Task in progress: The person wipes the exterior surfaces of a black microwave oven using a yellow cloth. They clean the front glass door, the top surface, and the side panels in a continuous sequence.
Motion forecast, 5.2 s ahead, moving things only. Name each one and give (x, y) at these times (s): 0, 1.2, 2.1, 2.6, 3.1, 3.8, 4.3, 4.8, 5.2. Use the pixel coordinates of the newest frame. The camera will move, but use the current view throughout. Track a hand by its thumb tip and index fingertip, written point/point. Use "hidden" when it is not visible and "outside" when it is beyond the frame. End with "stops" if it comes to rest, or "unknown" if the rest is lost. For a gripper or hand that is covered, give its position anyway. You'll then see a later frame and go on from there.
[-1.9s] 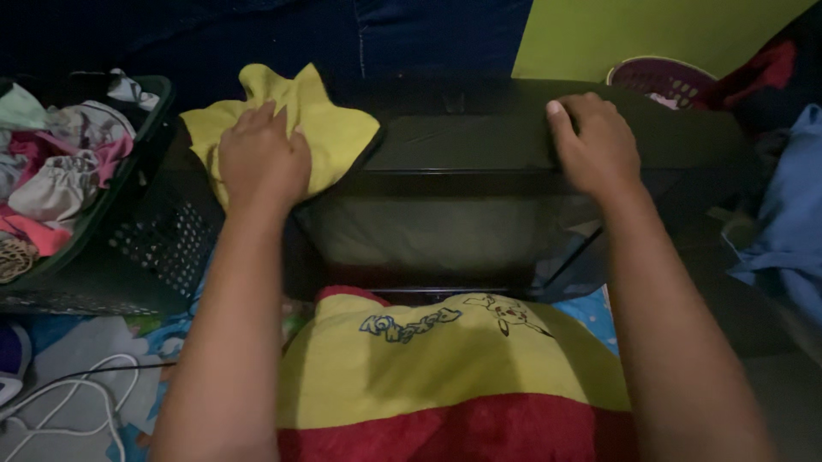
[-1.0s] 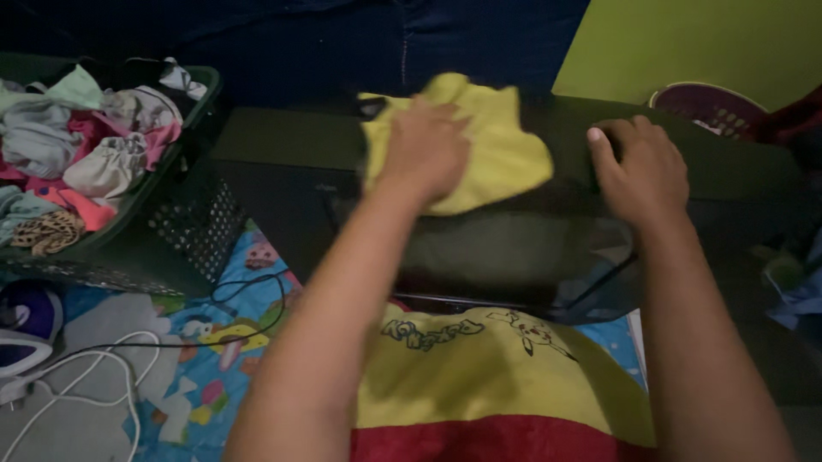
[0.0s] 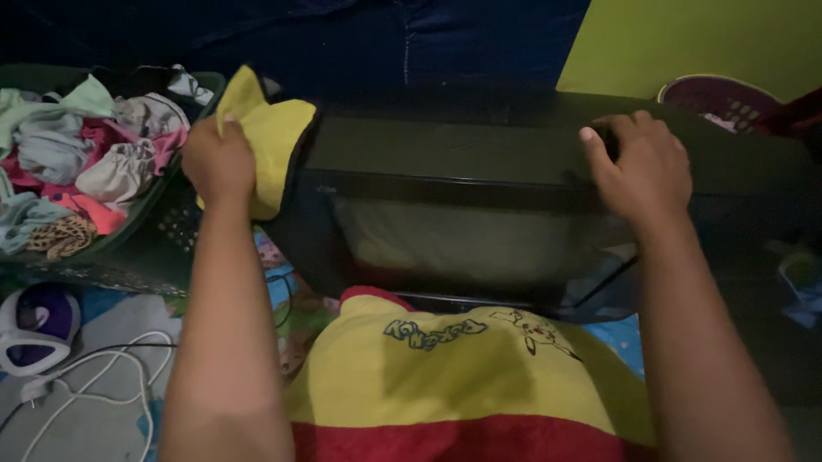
yellow cleaning cloth: (265, 144) (232, 155) (256, 211) (277, 245) (270, 256) (293, 271) (258, 249) (283, 253) (283, 278)
left hand: (226, 116)/(232, 126) (212, 150)/(222, 135) (243, 206)/(247, 201) (257, 222)/(274, 220) (255, 233)/(263, 222) (272, 236)/(285, 233) (247, 225)/(251, 214) (265, 226)/(282, 225) (270, 254)/(278, 252)
right hand: (587, 133)/(601, 126) (511, 148)/(543, 126) (507, 145)/(538, 127) (510, 148)/(544, 120) (526, 144)/(558, 126) (521, 145)/(558, 130) (517, 148)/(553, 126) stops

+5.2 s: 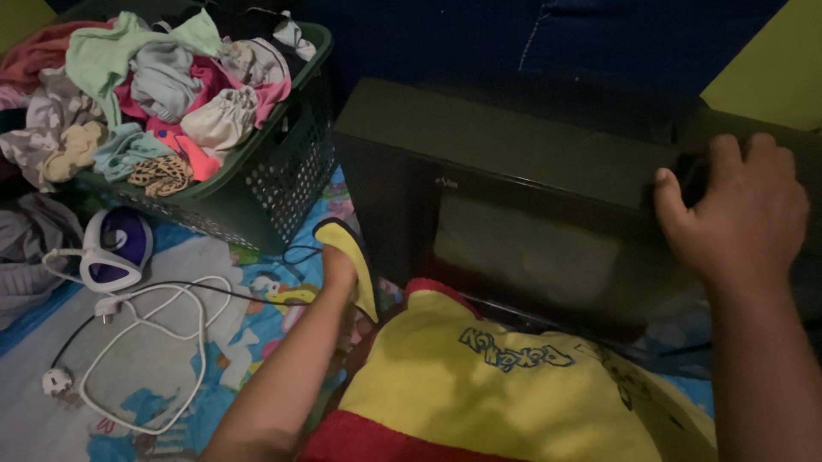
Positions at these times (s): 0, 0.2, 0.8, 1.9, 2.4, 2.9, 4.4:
yellow cleaning cloth: (352, 259) (346, 253) (352, 238) (358, 246) (348, 266) (359, 247) (359, 125)
left hand: (344, 233)/(351, 231) (341, 223)/(348, 217) (343, 208)/(356, 210) (358, 217)/(364, 213) (347, 244)/(353, 239) (354, 220)/(362, 220) (372, 129)/(368, 114)

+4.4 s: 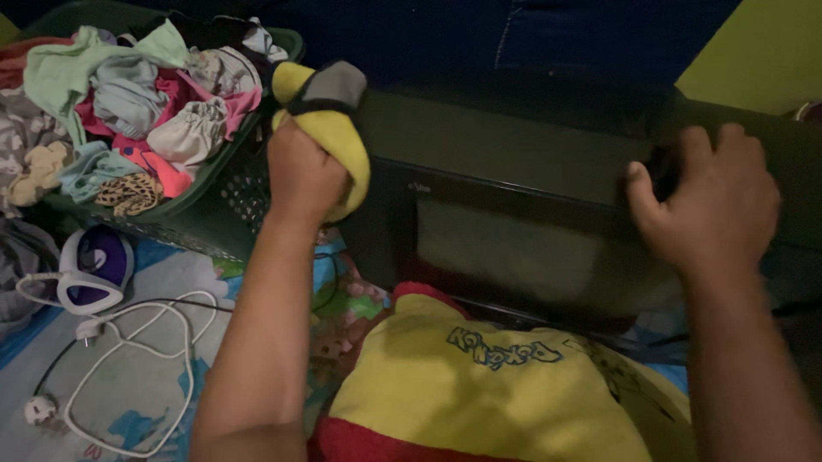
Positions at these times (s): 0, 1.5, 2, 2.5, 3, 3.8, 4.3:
yellow cleaning cloth: (326, 131) (321, 202) (333, 234) (322, 206) (337, 233) (347, 251) (336, 229)
left hand: (339, 134)/(335, 119) (312, 175)/(299, 172) (330, 213)/(316, 209) (317, 181)/(323, 182) (330, 215)/(321, 209) (329, 222)/(332, 214) (323, 203)/(330, 198)
right hand: (641, 176)/(694, 148) (658, 180)/(698, 164) (642, 172)/(693, 151) (642, 169)/(692, 162) (641, 170)/(693, 151) stops

